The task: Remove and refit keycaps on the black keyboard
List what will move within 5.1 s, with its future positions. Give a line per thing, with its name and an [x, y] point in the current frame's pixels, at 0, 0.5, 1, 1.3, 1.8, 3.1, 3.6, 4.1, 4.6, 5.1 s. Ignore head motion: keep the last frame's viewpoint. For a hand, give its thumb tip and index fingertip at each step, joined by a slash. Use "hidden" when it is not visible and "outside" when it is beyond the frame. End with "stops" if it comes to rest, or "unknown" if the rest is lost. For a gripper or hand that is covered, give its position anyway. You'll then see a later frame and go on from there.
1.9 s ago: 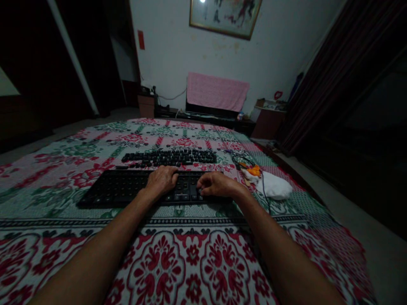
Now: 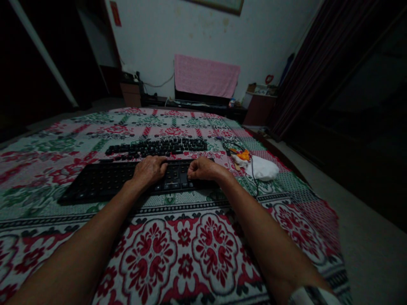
right hand: [191, 178]/[190, 178] [192, 175]/[191, 179] [192, 177]/[191, 178] [192, 177]/[190, 178] [194, 179]/[190, 179] [194, 180]/[192, 181] [195, 179]/[196, 183] [195, 178]/[197, 182] [195, 177]/[197, 182] [197, 181]/[196, 185]

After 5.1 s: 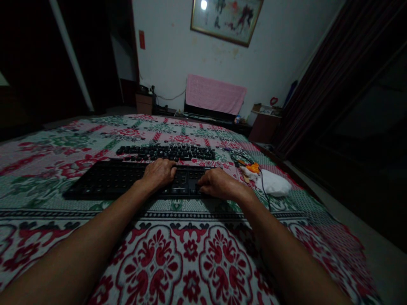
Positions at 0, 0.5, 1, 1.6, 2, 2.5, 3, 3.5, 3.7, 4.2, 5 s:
right hand: [206, 189]/[205, 193] [205, 188]/[202, 191] [204, 187]/[202, 192] [203, 187]/[203, 191] [202, 189]/[201, 191] [201, 187]/[201, 186] [203, 184]/[198, 179] [204, 185]/[198, 179] [202, 185]/[199, 182] [204, 182]/[203, 177] [207, 172]/[206, 167]

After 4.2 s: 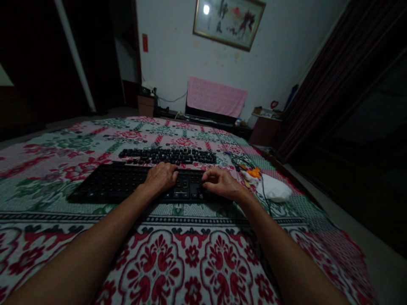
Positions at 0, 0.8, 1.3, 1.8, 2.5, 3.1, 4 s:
right hand: [205, 187]/[204, 182] [208, 177]/[207, 172] [208, 182]/[204, 174] [207, 186]/[203, 181] [203, 191]/[201, 193] [203, 190]/[199, 191] [207, 190]/[200, 188]

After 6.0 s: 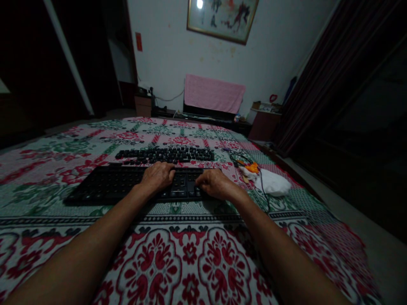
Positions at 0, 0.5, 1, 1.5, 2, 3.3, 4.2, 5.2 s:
right hand: [204, 185]/[195, 187] [200, 189]/[197, 189] [205, 187]/[195, 187] [203, 189]/[201, 192] [204, 187]/[197, 188] [195, 186]/[202, 184] [203, 187]/[195, 192] [202, 185]/[198, 186]

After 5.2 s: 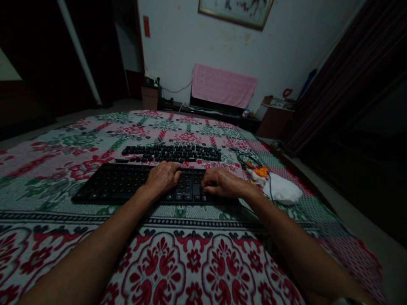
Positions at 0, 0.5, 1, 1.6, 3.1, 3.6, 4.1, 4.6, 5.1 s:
black keyboard: [156, 185] [156, 185] [156, 185] [156, 185] [156, 185] [156, 185] [156, 185] [161, 185] [169, 184]
left hand: [180, 172]/[180, 167] [180, 172]/[180, 167] [180, 172]/[180, 168] [180, 172]/[180, 168] [180, 172]/[180, 168] [180, 172]/[181, 167] [180, 172]/[180, 167] [150, 157]/[149, 154] [115, 162]/[109, 167]
right hand: [208, 189]/[204, 190] [205, 192]/[207, 191] [206, 193]/[204, 191] [208, 193]/[203, 190] [207, 193]/[203, 193] [203, 193]/[200, 191] [213, 186]/[205, 188] [222, 172]/[219, 171] [223, 171]/[220, 176]

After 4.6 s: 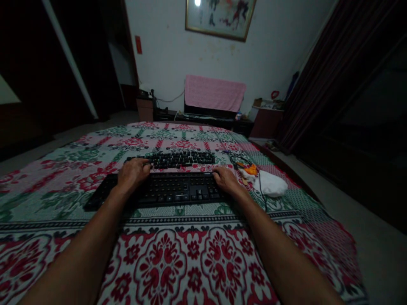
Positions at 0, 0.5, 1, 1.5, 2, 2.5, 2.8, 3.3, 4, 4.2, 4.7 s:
black keyboard: [161, 189] [169, 188] [177, 190] [179, 189] [172, 190] stops
black keycap: hidden hidden hidden hidden hidden hidden [184, 166] [185, 166] [195, 176] [196, 176] [195, 179]
left hand: [150, 165]/[148, 162] [119, 172]/[113, 177] [126, 175]/[123, 177] [132, 172]/[131, 173] [157, 175]/[157, 175] stops
right hand: [215, 174]/[212, 173] [216, 172]/[214, 177] [223, 170]/[222, 175] [224, 170]/[223, 175] [224, 170]/[224, 175] [190, 165]/[185, 164] [189, 167]/[185, 167] [190, 168]/[187, 165] [200, 181]/[194, 176] [201, 182]/[195, 177] [202, 183]/[196, 181]

